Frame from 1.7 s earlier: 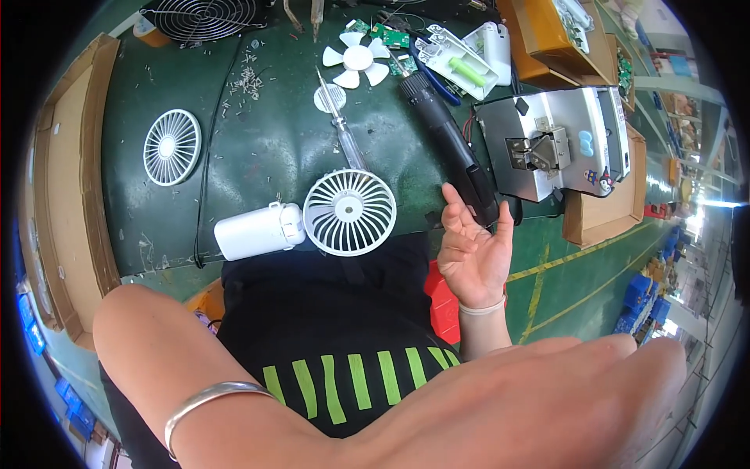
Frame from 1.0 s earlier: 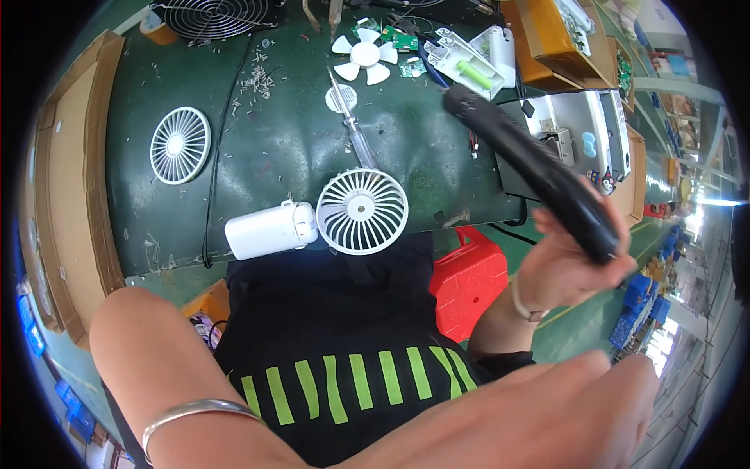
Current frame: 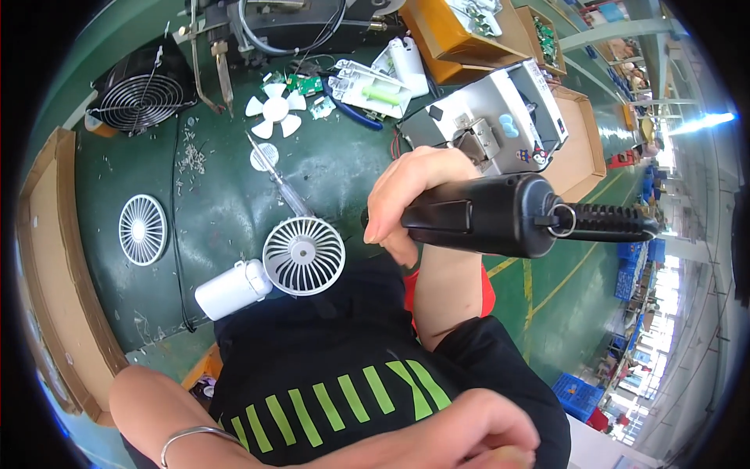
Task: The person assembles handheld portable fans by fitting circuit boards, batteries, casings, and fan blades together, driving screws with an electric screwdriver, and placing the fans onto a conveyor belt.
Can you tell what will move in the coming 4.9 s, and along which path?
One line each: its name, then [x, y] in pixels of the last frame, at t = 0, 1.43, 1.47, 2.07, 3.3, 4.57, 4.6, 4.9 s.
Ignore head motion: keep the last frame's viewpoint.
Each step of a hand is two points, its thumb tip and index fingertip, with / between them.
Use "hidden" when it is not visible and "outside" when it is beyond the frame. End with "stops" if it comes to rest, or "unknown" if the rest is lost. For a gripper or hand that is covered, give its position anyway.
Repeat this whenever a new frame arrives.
black electric screwdriver: [463, 218] [332, 326] [333, 326] [341, 308] [358, 198] [411, 196] [412, 195] [444, 226]
left hand: outside [315, 287]/[293, 241] [315, 287]/[293, 241] [318, 288]/[292, 241] [268, 272]/[268, 273] [271, 233]/[275, 224] [270, 233]/[275, 224] [271, 222]/[287, 228]
right hand: [486, 232]/[382, 235] [431, 379]/[363, 284] [429, 378]/[365, 288] [434, 357]/[367, 272] [505, 259]/[329, 154] [530, 257]/[381, 142] [532, 259]/[384, 140] [586, 269]/[498, 137]

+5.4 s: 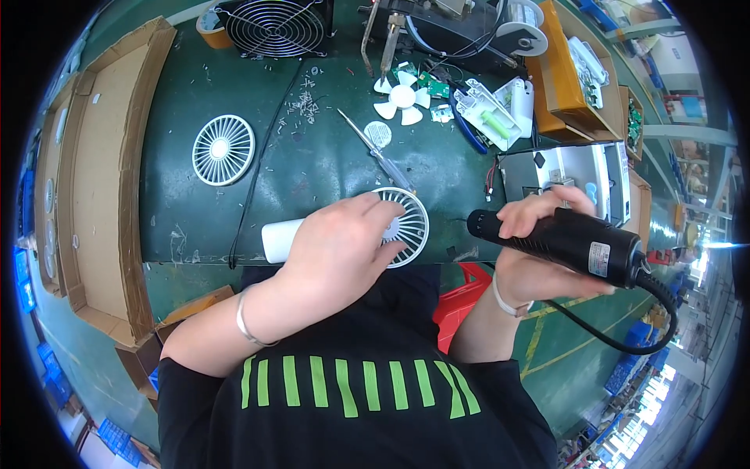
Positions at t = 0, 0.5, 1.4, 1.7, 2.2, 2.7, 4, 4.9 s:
black electric screwdriver: [554, 240] [558, 306] [560, 290] [651, 256] [563, 284] hidden [636, 230] [366, 182]
left hand: [392, 244]/[393, 219] [356, 227]/[362, 208] [379, 230]/[387, 219] [378, 232]/[387, 222] [387, 224]/[392, 212] [387, 226]/[389, 211] [382, 237]/[388, 220] [378, 230]/[382, 192]
right hand: [616, 311]/[573, 189] [600, 375]/[594, 310] [578, 353]/[561, 274] [675, 349]/[676, 226] [616, 385]/[617, 264] unknown

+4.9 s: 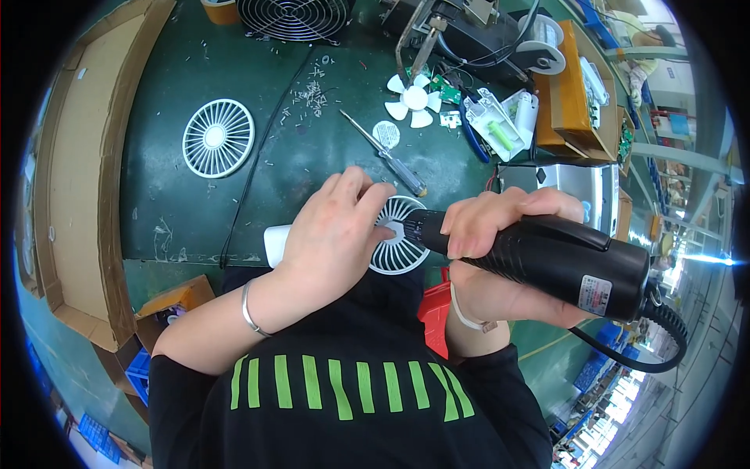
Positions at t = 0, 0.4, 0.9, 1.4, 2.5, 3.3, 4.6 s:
black electric screwdriver: [527, 256] [516, 244] [514, 247] [540, 218] [479, 210] stops
white handheld fan: [354, 239] [354, 238] [353, 239] [357, 236] [302, 238] [313, 239] [365, 248]
white fan blade: [414, 98] [414, 98] [414, 98] [414, 98] [412, 94] [321, 208] [384, 203]
round white fan grille: [217, 138] [217, 138] [217, 138] [217, 138] [217, 138] [217, 138] [296, 212]
left hand: [380, 233]/[389, 195] [381, 232]/[389, 194] [381, 230]/[386, 193] [358, 220]/[356, 179] [320, 261]/[312, 198] [336, 216]/[322, 189] [289, 210]/[304, 203]
right hand: [588, 353]/[534, 202] [569, 342]/[502, 193] [553, 315]/[474, 197] [583, 274]/[572, 200] [407, 99]/[426, 86] [337, 243]/[333, 211] [415, 196]/[392, 177]

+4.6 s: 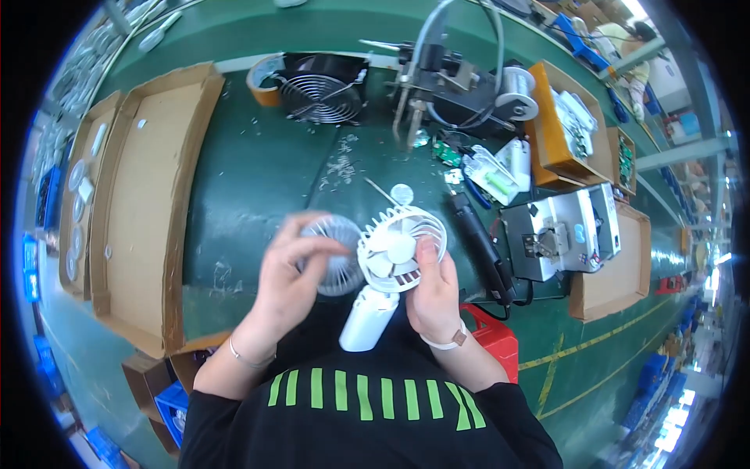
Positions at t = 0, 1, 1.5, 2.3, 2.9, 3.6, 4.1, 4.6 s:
white handheld fan: [384, 281] [373, 283] [381, 286] [357, 279] [330, 293] [116, 43] stops
white fan blade: [398, 247] [382, 246] hidden hidden hidden hidden hidden hidden
round white fan grille: [332, 254] [419, 255] [413, 251] [388, 270] [371, 288] [116, 35] stops
white handheld fan: [82, 184] [82, 184] [82, 184] [82, 184] [82, 184] [82, 184] [88, 185] [84, 125]
left hand: [326, 254]/[337, 248] [378, 307]/[369, 252] [394, 313]/[370, 244] [399, 284]/[364, 258] [341, 310]/[336, 285] [90, 144]/[86, 145] [100, 181]/[96, 193] [100, 149]/[108, 129]
right hand: [422, 240]/[404, 227] [404, 296]/[435, 232] [390, 285]/[438, 228] [403, 300]/[442, 230] [482, 229]/[437, 228] [389, 265]/[391, 272] [395, 265]/[401, 272] [389, 263]/[396, 271]

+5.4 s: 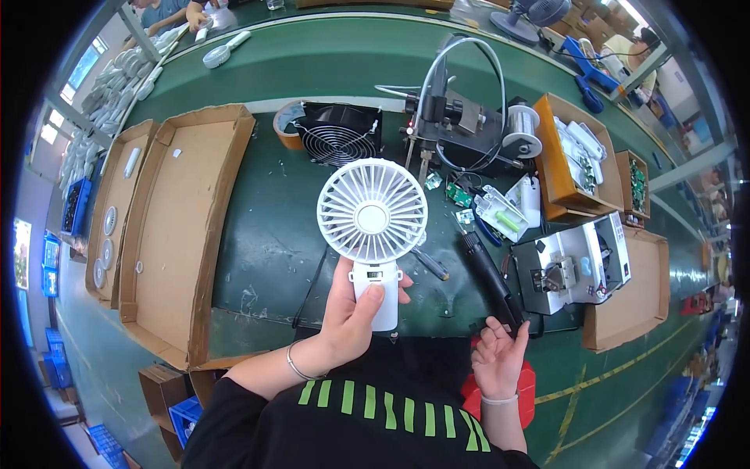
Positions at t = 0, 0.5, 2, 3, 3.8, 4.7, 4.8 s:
black electric screwdriver: [491, 279] [494, 284] [495, 342] [489, 331] [496, 332] [465, 393] [462, 396]
white handheld fan: [374, 249] [358, 260] [337, 243] [349, 236] [362, 275] [321, 263] [317, 264]
left hand: [379, 286]/[378, 247] [331, 283]/[373, 272] [365, 298]/[338, 245] [382, 309]/[339, 239] [337, 307]/[386, 275] [338, 319]/[348, 247] [341, 322]/[344, 249]
right hand: [528, 322]/[492, 320] [529, 321]/[492, 311] [589, 381]/[518, 351] [576, 377]/[506, 342] [579, 381]/[505, 337] [507, 435]/[448, 403] [494, 427]/[441, 395]

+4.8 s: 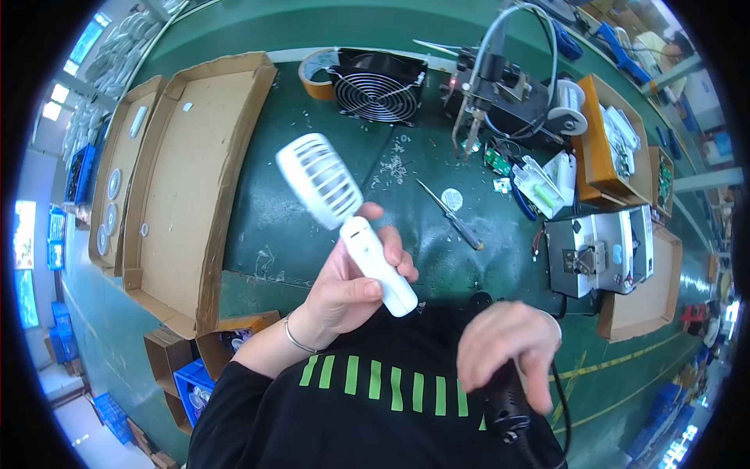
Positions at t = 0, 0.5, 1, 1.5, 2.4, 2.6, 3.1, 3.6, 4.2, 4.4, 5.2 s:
black electric screwdriver: [500, 378] [477, 383] stops
white handheld fan: [349, 224] [325, 302] [330, 292] [318, 322] [335, 273] [350, 243] [386, 241] [370, 252] [354, 257] [354, 255] [352, 263]
left hand: [378, 292]/[380, 209] [411, 325]/[369, 282] [417, 319]/[366, 273] [413, 337]/[363, 289] [409, 309]/[354, 252] [385, 289]/[356, 230] [370, 277]/[393, 230] [397, 300]/[383, 242] [398, 303]/[368, 243] [392, 307]/[367, 244] [409, 308]/[371, 247]
right hand: [530, 411]/[481, 375] [435, 304]/[434, 298] [442, 292]/[433, 293] [438, 295]/[422, 299] [445, 283]/[434, 288] [451, 273]/[442, 267] [441, 299]/[410, 260] [442, 300]/[410, 268] stops

